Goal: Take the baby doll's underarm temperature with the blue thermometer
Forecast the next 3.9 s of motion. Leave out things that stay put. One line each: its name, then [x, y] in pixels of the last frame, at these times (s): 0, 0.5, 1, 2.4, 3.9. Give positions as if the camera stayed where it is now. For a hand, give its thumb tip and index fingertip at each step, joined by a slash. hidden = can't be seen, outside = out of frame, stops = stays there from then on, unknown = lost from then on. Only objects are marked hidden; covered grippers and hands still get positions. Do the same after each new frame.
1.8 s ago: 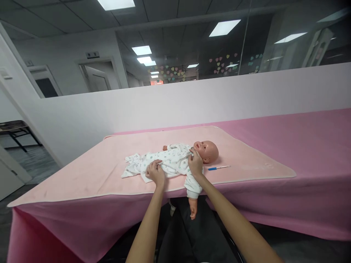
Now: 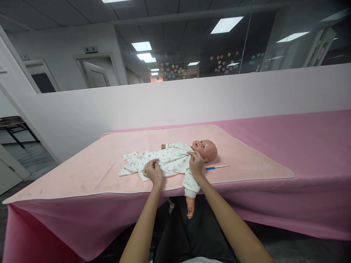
right hand: [193, 156]/[187, 153] [192, 156]/[188, 152] [180, 157]/[178, 156] [184, 159]/[181, 157] [182, 158]/[181, 162]

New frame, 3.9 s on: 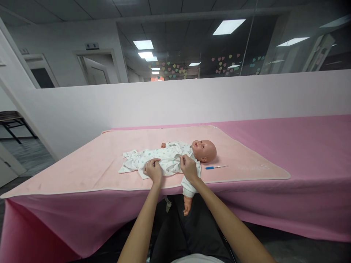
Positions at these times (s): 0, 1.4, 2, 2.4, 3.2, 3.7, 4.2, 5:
left hand: [156, 162]/[161, 161] [168, 161]/[171, 160] [166, 160]/[170, 159] [165, 161]/[169, 159] [157, 159]/[159, 157] [159, 156]/[160, 155] [186, 158]/[184, 153] unknown
right hand: [182, 157]/[181, 161] [173, 160]/[171, 160] [171, 162]/[169, 159] [172, 162]/[169, 160] [175, 160]/[171, 159] [214, 162]/[210, 159] [224, 168]/[223, 163] [224, 168]/[222, 168]

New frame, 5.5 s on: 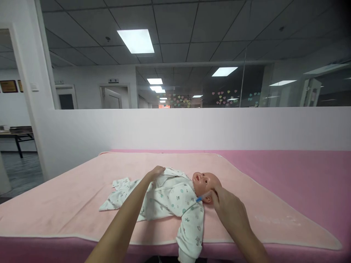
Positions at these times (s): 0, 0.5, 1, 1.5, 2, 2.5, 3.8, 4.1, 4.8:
left hand: [169, 168]/[169, 172] [175, 165]/[177, 165] [163, 169]/[167, 169] [171, 167]/[174, 166] [171, 172]/[168, 174] [169, 173]/[167, 175] [168, 176]/[164, 169] [163, 176]/[166, 173] [168, 178]/[167, 171]
right hand: [215, 192]/[211, 195] [184, 173]/[183, 172] [189, 175]/[188, 177] [209, 175]/[208, 172] [221, 174]/[215, 179] [219, 174]/[213, 178] [217, 175]/[206, 177] [231, 180]/[221, 177] [217, 177]/[209, 179]

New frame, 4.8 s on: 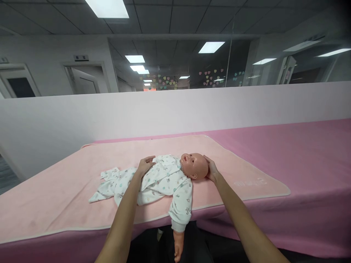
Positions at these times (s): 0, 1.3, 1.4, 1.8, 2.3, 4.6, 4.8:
white patterned baby onesie: [153, 181] [153, 181] [153, 181] [153, 181] [153, 181] [148, 185] [146, 186]
left hand: [157, 164]/[156, 157] [156, 163]/[155, 157] [156, 164]/[155, 158] [157, 164]/[155, 158] [156, 164]/[155, 158] [160, 156]/[161, 159] [161, 156]/[163, 158]
right hand: [203, 157]/[195, 159] [216, 156]/[211, 149] [208, 147]/[202, 144] [188, 151]/[188, 153] unknown

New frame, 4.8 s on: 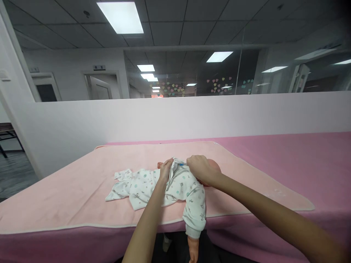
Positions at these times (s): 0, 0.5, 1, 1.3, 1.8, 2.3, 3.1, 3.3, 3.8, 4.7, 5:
blue-tipped thermometer: [185, 164] [209, 142] [226, 163] [206, 166] [188, 137] [183, 149] [217, 188] [221, 193] stops
white patterned baby onesie: [165, 186] [168, 184] [174, 182] [174, 182] [174, 182] [174, 182] [170, 183] [170, 183] [168, 183] [171, 181] [173, 180]
left hand: [174, 159]/[175, 161] [181, 162]/[184, 165] [180, 161]/[183, 163] [179, 161]/[182, 162] [180, 161]/[183, 163] [180, 161]/[182, 164] [192, 168]/[190, 170] [189, 166]/[188, 170] [190, 170]/[190, 173] [184, 161]/[185, 164] [185, 162]/[185, 164]
right hand: [192, 169]/[191, 169] [227, 144]/[224, 147] [271, 186]/[250, 176] [240, 171]/[231, 179] [210, 135]/[207, 142] [208, 150]/[201, 149] [202, 180]/[198, 178] [190, 170]/[187, 170] [192, 174]/[188, 166] [190, 173]/[186, 168] [193, 171]/[188, 168]

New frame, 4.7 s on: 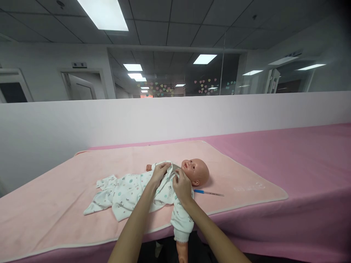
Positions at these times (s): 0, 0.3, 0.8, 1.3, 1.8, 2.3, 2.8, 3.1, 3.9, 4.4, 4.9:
white patterned baby onesie: [152, 189] [153, 189] [154, 187] [153, 187] [150, 188] [147, 189] [146, 188] [146, 189] [145, 189] [146, 189] [147, 193]
left hand: [171, 164]/[173, 166] [173, 165]/[173, 167] [174, 168]/[176, 171] [175, 173]/[176, 170] [174, 173]/[176, 171] [174, 172]/[176, 170] [173, 173]/[175, 169] [172, 177]/[176, 173] [172, 175]/[173, 171] [172, 175]/[175, 172] [175, 176]/[177, 173]

